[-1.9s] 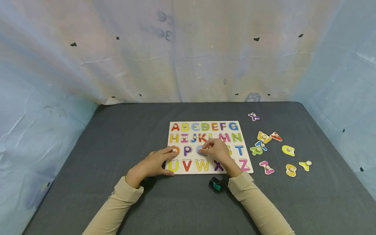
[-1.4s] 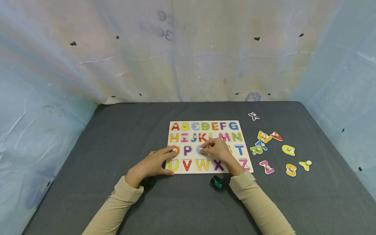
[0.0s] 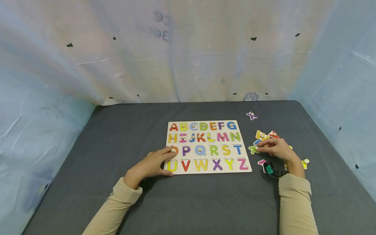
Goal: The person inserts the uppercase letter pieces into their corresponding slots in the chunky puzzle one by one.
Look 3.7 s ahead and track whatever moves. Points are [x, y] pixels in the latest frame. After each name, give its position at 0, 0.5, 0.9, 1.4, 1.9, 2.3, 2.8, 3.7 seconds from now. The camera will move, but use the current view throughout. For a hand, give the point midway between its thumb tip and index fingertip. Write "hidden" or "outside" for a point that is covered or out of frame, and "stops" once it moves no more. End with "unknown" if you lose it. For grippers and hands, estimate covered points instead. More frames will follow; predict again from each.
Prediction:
green letter R piece: [254, 149] [255, 150] [255, 149] [249, 144] [231, 145] [222, 147] [214, 150] hidden
right hand: [257, 148] [257, 150] [256, 150] [249, 144] [230, 144] [220, 147] [213, 150] unknown

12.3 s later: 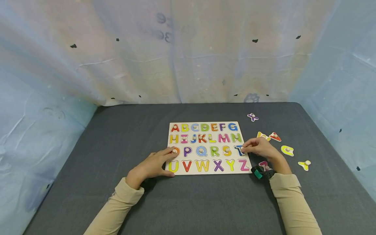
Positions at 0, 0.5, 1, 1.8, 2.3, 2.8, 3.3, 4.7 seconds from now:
yellow letter U piece: [287, 150] [287, 150] [287, 150] [287, 150] [287, 150] [287, 150] [287, 150] [243, 142]
right hand: [241, 150] [239, 150] [238, 151] [266, 143] [286, 146] unknown

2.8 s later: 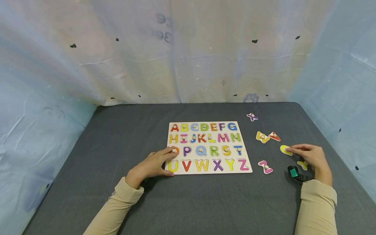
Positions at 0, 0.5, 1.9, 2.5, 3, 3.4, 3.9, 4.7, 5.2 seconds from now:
yellow letter U piece: [286, 150] [286, 150] [242, 142] [220, 151] [203, 158] [188, 163] [175, 166] stops

